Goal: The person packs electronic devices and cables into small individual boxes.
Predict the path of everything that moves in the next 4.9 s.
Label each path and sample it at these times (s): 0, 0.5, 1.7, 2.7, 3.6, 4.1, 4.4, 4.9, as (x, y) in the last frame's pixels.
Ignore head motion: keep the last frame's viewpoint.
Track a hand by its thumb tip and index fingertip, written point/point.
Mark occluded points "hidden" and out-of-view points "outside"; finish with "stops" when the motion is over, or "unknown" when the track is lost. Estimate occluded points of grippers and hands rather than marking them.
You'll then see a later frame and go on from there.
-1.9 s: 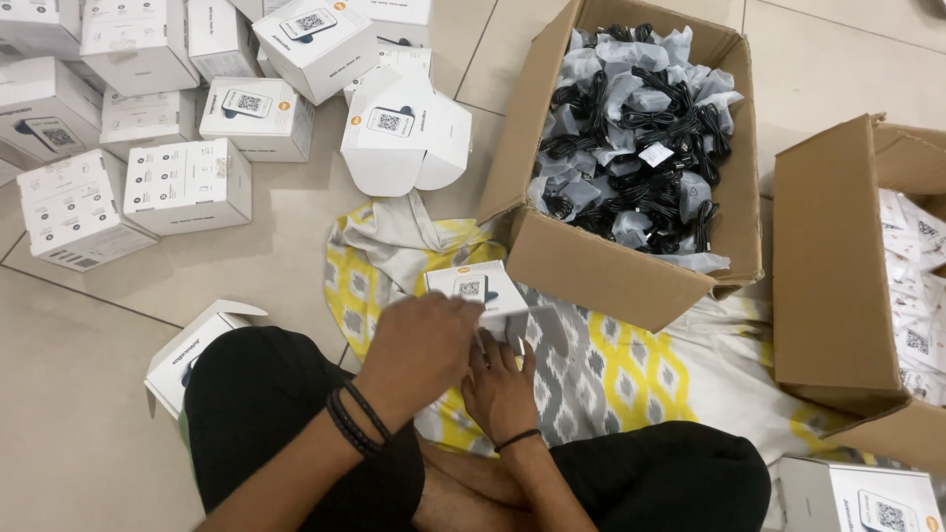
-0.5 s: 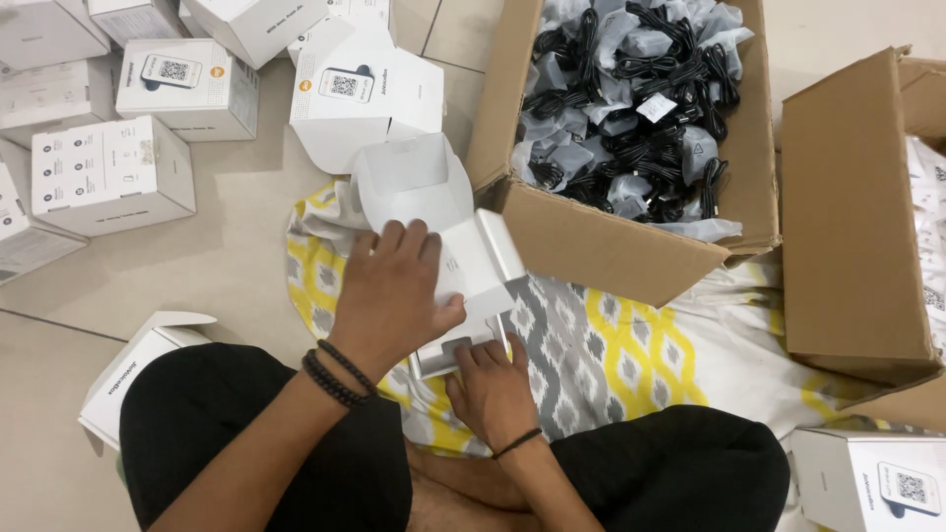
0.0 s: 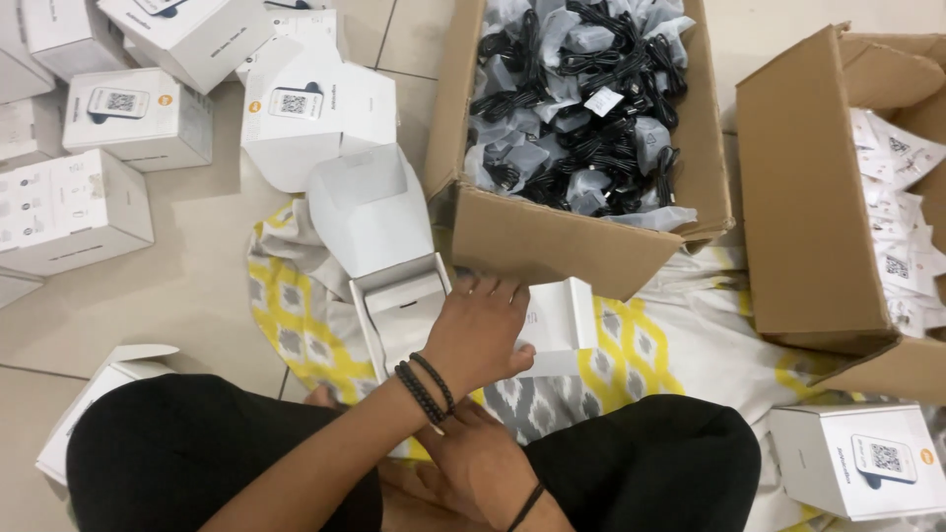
white cardboard insert: (553, 322) (530, 317) stops
coiled black cable: hidden hidden (684, 211) (399, 311) hidden hidden hidden hidden
power adapter in translucent wrap: hidden hidden hidden (352, 275) (417, 329) (407, 321) (405, 304) (402, 296)
left hand: (527, 351)/(515, 299) (584, 226)/(570, 223) (653, 147)/(677, 124) (353, 284)/(338, 260) (408, 303)/(406, 307) (376, 321)/(374, 304) (381, 313)/(380, 318) (386, 326)/(389, 315)
right hand: (426, 470)/(417, 423) (635, 233)/(641, 219) (670, 216)/(662, 215) (422, 317)/(415, 293) (423, 357)/(425, 313) (416, 314)/(436, 331) (415, 294)/(426, 315) (420, 283)/(428, 283)

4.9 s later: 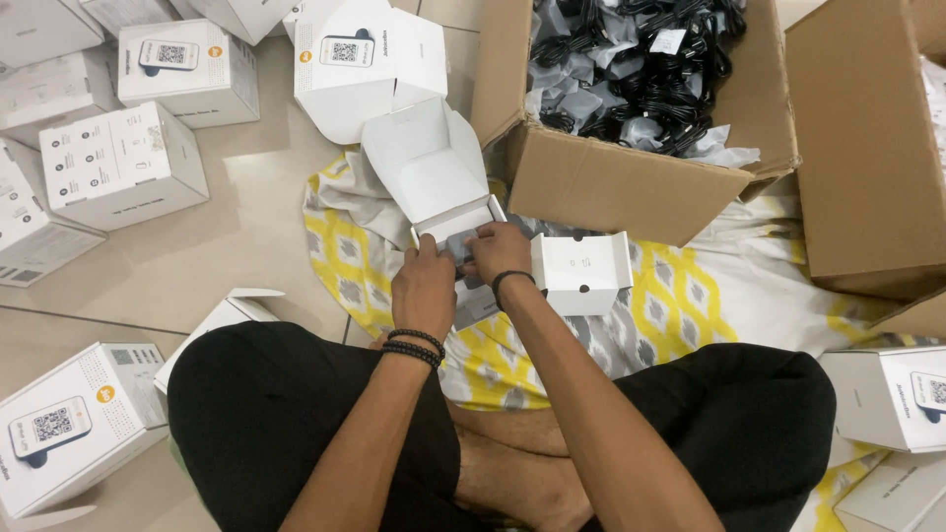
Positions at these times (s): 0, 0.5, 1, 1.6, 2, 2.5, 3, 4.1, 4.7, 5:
white product box with QR picture: (461, 254) (461, 254) (461, 254) (461, 254) (458, 254) (459, 266) (467, 256) (477, 265) (484, 266) (491, 262)
white cardboard insert: (582, 270) (571, 268) (571, 248) (464, 256) (469, 256) (462, 263) (462, 263) hidden hidden hidden
left hand: (442, 280)/(444, 268) (551, 325)/(551, 282) (547, 337)/(518, 257) (440, 324)/(420, 277) (465, 290)/(456, 260) (391, 198)/(378, 199) (354, 214)/(394, 204) (430, 272)/(413, 244) (391, 260)/(421, 219) (401, 259)/(431, 219)
right hand: (470, 239)/(475, 241) (576, 277)/(582, 249) (614, 269)/(636, 231) (503, 266)/(509, 221) (510, 283)/(512, 226) (480, 211)/(495, 184) (548, 186)/(506, 192) (539, 265)/(527, 239) (576, 271)/(543, 220) (570, 264)/(545, 213)

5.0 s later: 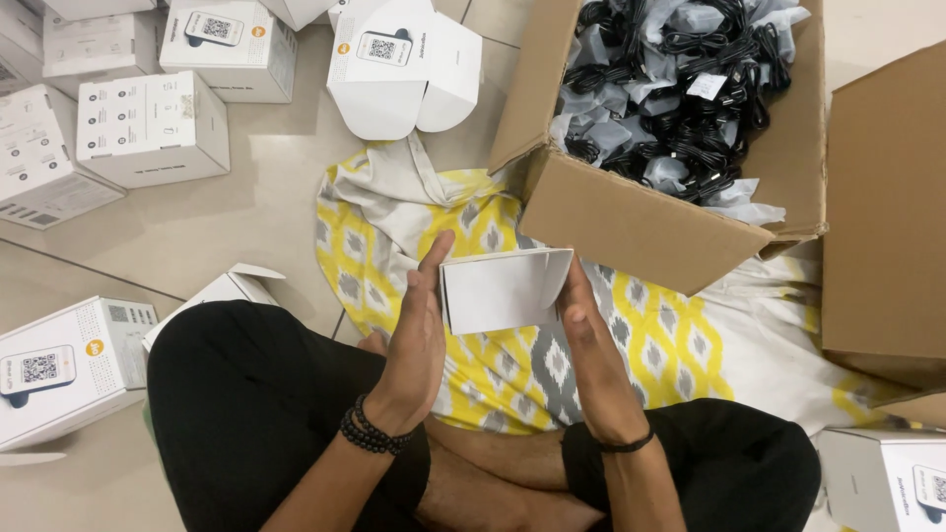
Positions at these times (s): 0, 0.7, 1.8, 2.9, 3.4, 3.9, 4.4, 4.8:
white product box with QR picture: (503, 290) (515, 288) outside hidden hidden hidden hidden hidden
white product box with QR picture: (219, 293) (219, 293) (219, 293) (219, 293) (255, 330) (326, 216) (480, 280) (472, 277)
left hand: (413, 273)/(450, 236) (435, 277)/(471, 243) outside (137, 519)/(100, 489) (205, 394)/(175, 366) (134, 150)/(121, 58) (496, 362)/(509, 280) (468, 365)/(479, 322)
right hand: (583, 310)/(565, 248) (567, 292)/(574, 255) outside outside (251, 346)/(267, 274) (420, 229)/(433, 155) (538, 334)/(535, 318) (492, 367)/(496, 346)

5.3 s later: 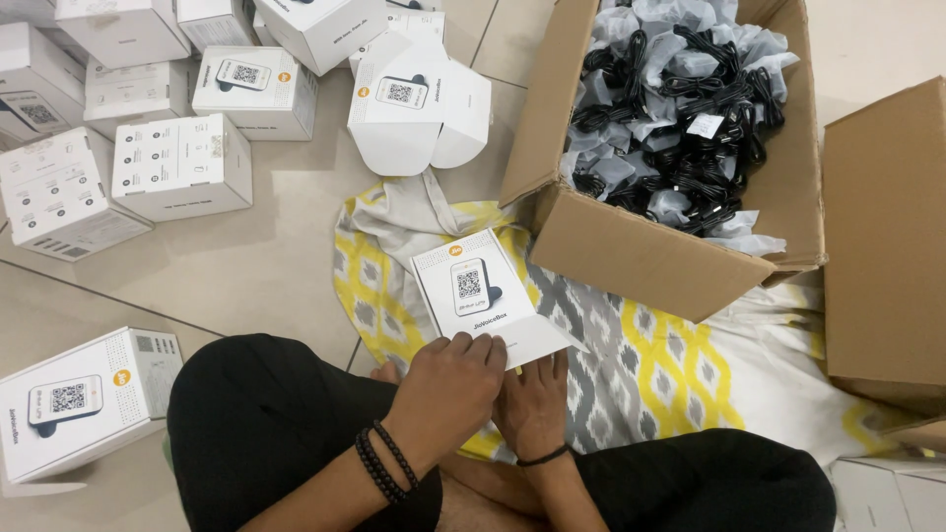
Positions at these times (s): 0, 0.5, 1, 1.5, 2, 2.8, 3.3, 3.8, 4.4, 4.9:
white product box with QR picture: (476, 296) (471, 313) (472, 317) (473, 322) (473, 338) (477, 320) stops
white cardboard insert: hidden (471, 312) (471, 312) (479, 316) (519, 267) (605, 325) stops
power adapter in translucent wrap: hidden hidden hidden hidden hidden hidden hidden (750, 191) (773, 197) (665, 255)
left hand: (484, 384)/(490, 348) (408, 152)/(424, 101) (459, 280)/(464, 253) (468, 326)/(455, 302) (496, 297)/(478, 229) (690, 212)/(680, 213) (606, 175)/(611, 163) (758, 161)/(725, 151) (704, 140)/(700, 120) (489, 336)/(483, 324)
right hand: (494, 380)/(502, 344) (481, 380)/(476, 342) (481, 383)/(478, 375) (479, 387)/(476, 377) (472, 389)/(478, 358) (746, 235)/(751, 222) (741, 213)/(741, 209) (726, 206)/(778, 166) (749, 207)/(786, 183) (653, 260)/(666, 226)

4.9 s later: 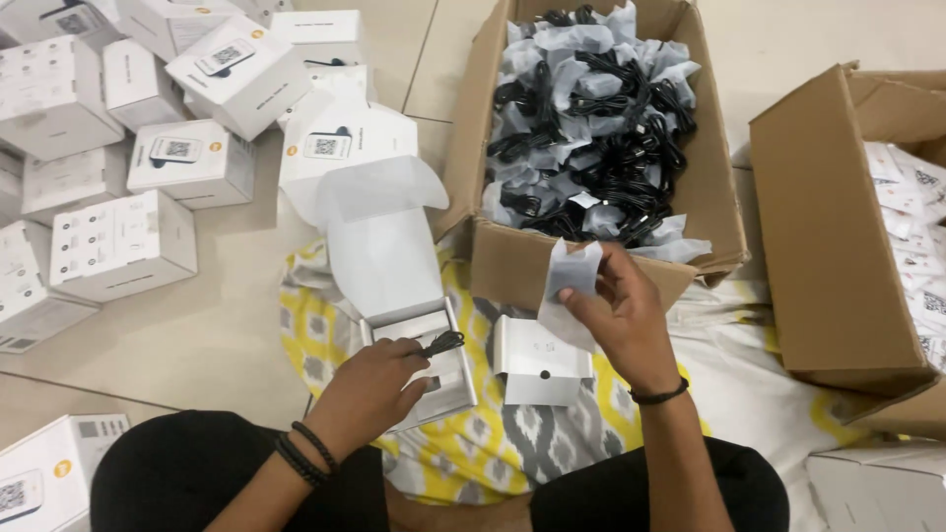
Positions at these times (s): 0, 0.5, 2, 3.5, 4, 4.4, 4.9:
white cardboard insert: (542, 359) (542, 359) (542, 359) (550, 351) (446, 343) (422, 359) (420, 358)
coiled black cable: (436, 346) hidden hidden (398, 356) hidden hidden hidden
power adapter in translucent wrap: (571, 287) (485, 362) (415, 348) (422, 349) hidden hidden hidden
left hand: (427, 384)/(423, 370) (447, 370)/(467, 361) (384, 364)/(384, 347) (532, 379)/(513, 330) (392, 402)/(390, 342) (371, 405)/(371, 356) (373, 389)/(370, 354)
right hand: (565, 291)/(574, 257) (493, 371)/(506, 328) (426, 341)/(429, 351) (580, 369)/(614, 344) (491, 348)/(498, 306) (455, 356)/(470, 323) (464, 364)/(465, 326)

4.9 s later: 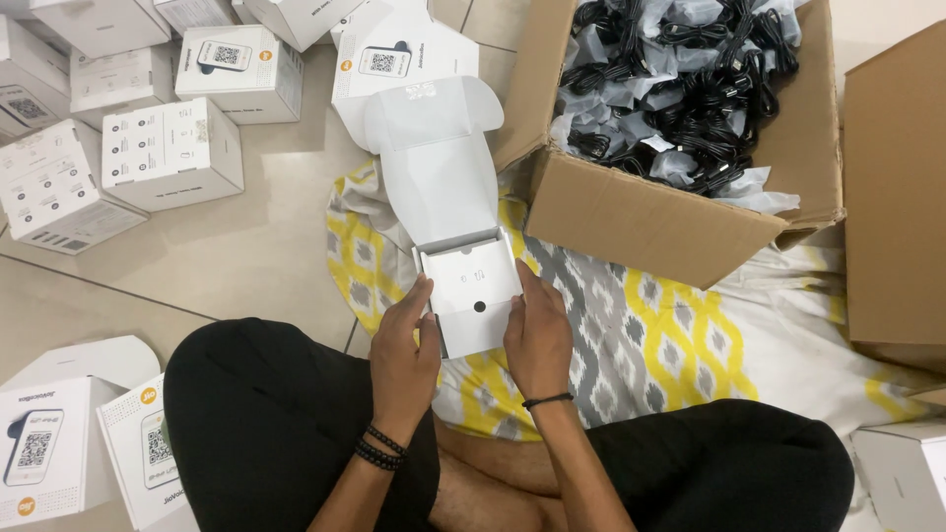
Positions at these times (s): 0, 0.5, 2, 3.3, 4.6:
white product box with QR picture: (471, 293) (466, 295) (465, 297) (476, 304) (482, 329)
left hand: (428, 318)/(426, 282) (438, 325)/(428, 291) (404, 253)/(367, 214) (452, 297)/(437, 278) (404, 301)/(433, 260)
right hand: (520, 302)/(523, 263) (509, 310)/(519, 274) (505, 267)/(524, 234) (513, 309)/(522, 277) (576, 319)/(543, 272)

